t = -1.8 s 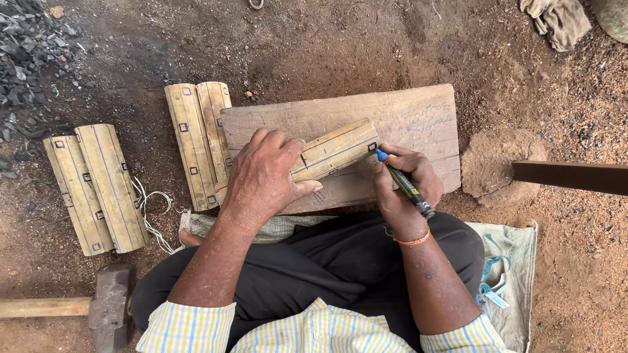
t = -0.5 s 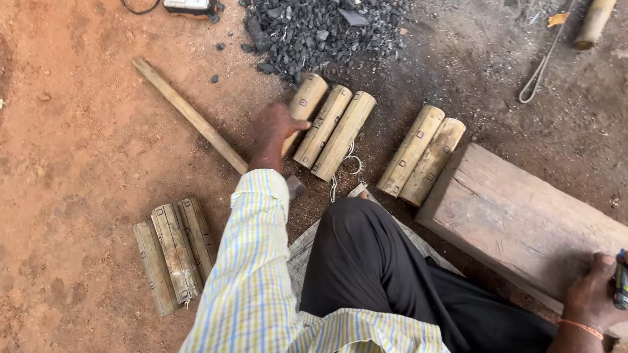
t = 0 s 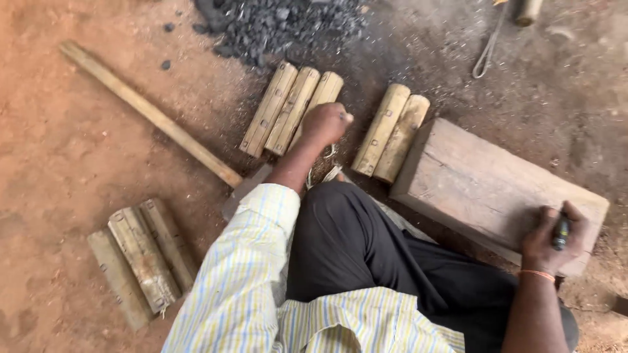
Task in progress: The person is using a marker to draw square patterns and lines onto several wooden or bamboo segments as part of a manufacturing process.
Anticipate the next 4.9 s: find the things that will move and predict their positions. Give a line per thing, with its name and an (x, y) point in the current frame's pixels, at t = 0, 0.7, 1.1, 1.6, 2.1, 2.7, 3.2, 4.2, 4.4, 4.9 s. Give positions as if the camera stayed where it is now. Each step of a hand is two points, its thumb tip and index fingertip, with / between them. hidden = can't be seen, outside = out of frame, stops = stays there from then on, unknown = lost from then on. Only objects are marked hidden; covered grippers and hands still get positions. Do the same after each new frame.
bamboo segment with square marks: (381, 129) (381, 129) (385, 117) (471, 189) (477, 189) (489, 189) (487, 189) (497, 187) (493, 191) (481, 194)
black marker with blue tip: (560, 230) (543, 213) (549, 232) (540, 271) (509, 262) (557, 244) (568, 245) (572, 245) (602, 265) (536, 236)
left hand: (350, 112)/(342, 114) (369, 147)/(352, 142) (363, 131)/(355, 114) (437, 207)/(430, 167) (426, 209)/(434, 172) (441, 190)/(440, 157) (439, 199)/(443, 145) (432, 192)/(446, 156) (432, 198)/(451, 160) (429, 201)/(450, 165)
right hand: (550, 211)/(567, 208) (541, 196)/(553, 190) (547, 213)/(559, 206) (527, 248)/(546, 242) (484, 245)/(515, 236) (542, 226)/(570, 213) (547, 227)/(575, 216) (583, 229)/(582, 215) (567, 245)/(569, 237) (516, 221)/(520, 215)

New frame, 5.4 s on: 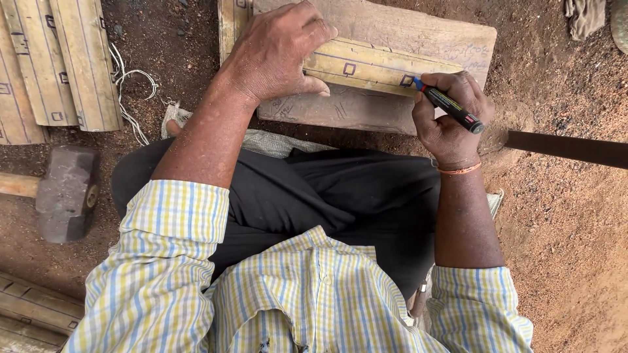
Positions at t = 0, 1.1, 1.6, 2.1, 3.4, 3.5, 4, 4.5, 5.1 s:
bamboo segment with square marks: (378, 70) (377, 68) (376, 67) (376, 67) (377, 70) (378, 71) (380, 73) (390, 77) (387, 81)
black marker with blue tip: (448, 106) (445, 106) (446, 104) (445, 101) (437, 104) (434, 107) (474, 109) (393, 109) (387, 107)
blue marker cap: hidden hidden hidden hidden hidden hidden (309, 54) (321, 68) (325, 70)
left hand: (322, 97)/(333, 33) (323, 95)/(333, 31) (324, 95)/(332, 31) (326, 96)/(332, 30) (327, 97)/(333, 32) (325, 96)/(332, 30) (328, 99)/(331, 29) (337, 108)/(332, 44) (336, 110)/(335, 48)
right hand: (427, 93)/(428, 81) (422, 97)/(421, 86) (425, 93)/(423, 81) (422, 86)/(423, 81) (416, 95)/(414, 84) (410, 98)/(411, 86) (441, 86)/(452, 82) (370, 95)/(374, 88) (363, 93)/(366, 87)

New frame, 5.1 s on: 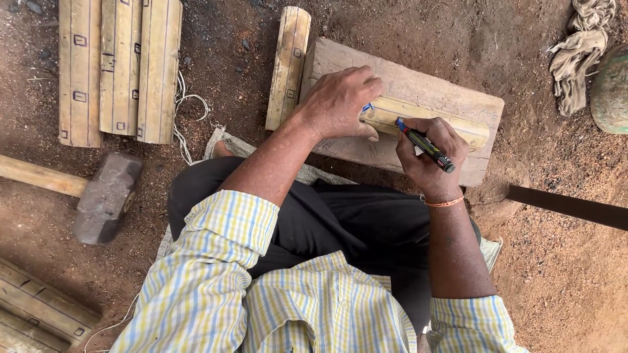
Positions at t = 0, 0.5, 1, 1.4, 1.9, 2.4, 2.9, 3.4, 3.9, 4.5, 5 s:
bamboo segment with square marks: (422, 123) (422, 123) (422, 120) (421, 121) (423, 121) (421, 124) (426, 118) (446, 113) (460, 101) (450, 119) (446, 121)
black marker with blue tip: (426, 145) (426, 149) (430, 142) (433, 153) (422, 151) (469, 151) (439, 156) (436, 150) (599, 252) (430, 151) (423, 140)
blue marker cap: (367, 108) (369, 107) (368, 106) (368, 105) (368, 105) (363, 99) (356, 87) (376, 87) (369, 90) hidden hidden
left hand: (373, 143)/(379, 91) (373, 144)/(380, 91) (374, 145)/(382, 89) (372, 144)/(379, 88) (373, 144)/(381, 87) (387, 117)/(373, 95) (378, 94)/(375, 82) (402, 92)/(381, 91) (393, 99)/(402, 74) (387, 138)/(408, 91) (386, 140)/(408, 94)
right hand: (405, 131)/(409, 127) (404, 138)/(408, 128) (407, 129)/(412, 123) (408, 135)/(420, 131) (400, 135)/(410, 132) (443, 130)/(453, 129) (415, 132)/(429, 128) (414, 128)/(428, 122) (564, 206)/(558, 173) (410, 132)/(423, 125) (400, 127)/(406, 117)

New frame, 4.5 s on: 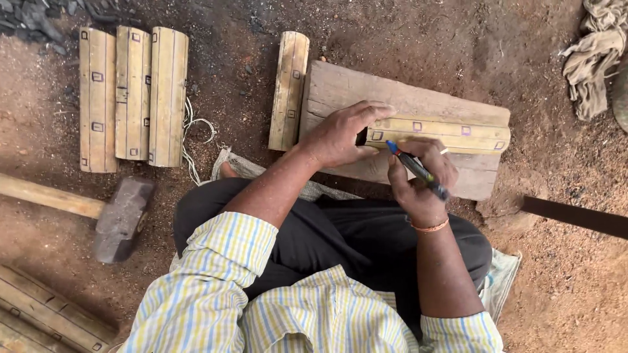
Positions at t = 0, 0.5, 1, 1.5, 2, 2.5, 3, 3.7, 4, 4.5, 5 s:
black marker with blue tip: (417, 170) (409, 159) (407, 164) (410, 161) (411, 174) (395, 186) (399, 184) (413, 185) (408, 175) (405, 176) (416, 175)
left hand: (378, 157)/(394, 111) (377, 159)/(394, 113) (376, 156)/(395, 113) (375, 157)/(394, 114) (379, 157)/(393, 114) (384, 160)/(397, 114) (381, 160)/(399, 114) (387, 161)/(400, 116) (384, 162)/(399, 119) stops
right hand: (396, 152)/(409, 145) (385, 148)/(390, 138) (385, 153)/(387, 143) (386, 148)/(392, 138) (384, 155)/(393, 151) (381, 162)/(392, 161) (382, 158)/(394, 158) (391, 157)/(404, 159) (387, 156)/(396, 150) (383, 159)/(388, 151) (392, 154)/(404, 152)

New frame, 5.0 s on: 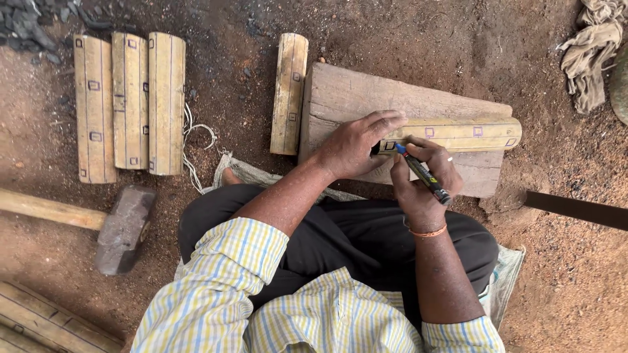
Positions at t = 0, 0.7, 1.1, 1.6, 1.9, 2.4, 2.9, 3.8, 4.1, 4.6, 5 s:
bamboo segment with square marks: (449, 135) (451, 133) (450, 135) (448, 138) (448, 139) (400, 146) (392, 144) stops
black marker with blue tip: (423, 175) (418, 173) (414, 176) (420, 182) (422, 180) (523, 205) (475, 188) (478, 185) (474, 184) (474, 185) (484, 186)
left hand: (387, 160)/(405, 120) (389, 160)/(405, 120) (389, 161)/(406, 122) (389, 162)/(405, 122) (389, 163)/(404, 125) (336, 160)/(357, 123) (343, 164)/(367, 123) stops
right hand: (398, 152)/(411, 151) (397, 152)/(410, 151) (393, 156)/(405, 152) (401, 163)/(407, 158) (399, 159)/(410, 154) (504, 178)/(515, 181) (455, 166)/(466, 163) (457, 164)/(467, 162) (454, 160)/(465, 160) (457, 161)/(468, 161) (462, 164)/(472, 162)

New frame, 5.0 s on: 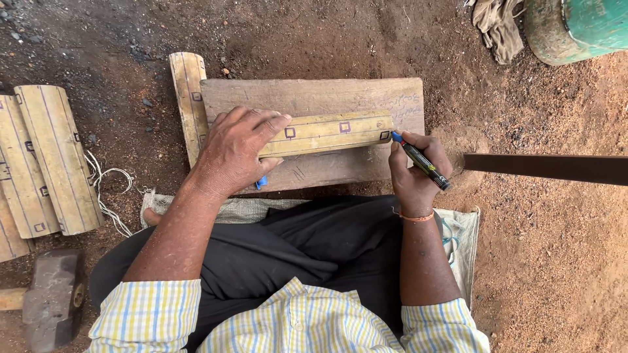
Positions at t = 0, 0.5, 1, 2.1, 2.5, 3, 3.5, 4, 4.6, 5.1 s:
bamboo segment with square marks: (320, 132) (320, 132) (321, 132) (320, 131) (321, 130) (346, 137) (350, 151) (346, 145) (343, 151) (343, 150)
black marker with blue tip: (422, 161) (416, 165) (417, 167) (412, 167) (436, 164) (443, 162) (441, 166) (383, 196) (373, 183) (372, 188)
left hand: (278, 164)/(285, 119) (278, 163)/(286, 119) (277, 162)/(287, 117) (280, 163)/(285, 116) (281, 163)/(286, 114) (297, 165)/(294, 116) (292, 178)/(281, 126) (297, 173)/(284, 127) stops
right hand: (397, 141)/(406, 138) (395, 144)/(401, 141) (396, 147)/(401, 144) (390, 145)/(401, 146) (412, 143)/(420, 142) (427, 141)/(438, 131) (427, 146)/(444, 137) (359, 170)/(367, 165) (349, 166)/(352, 159) (351, 172)/(352, 166)

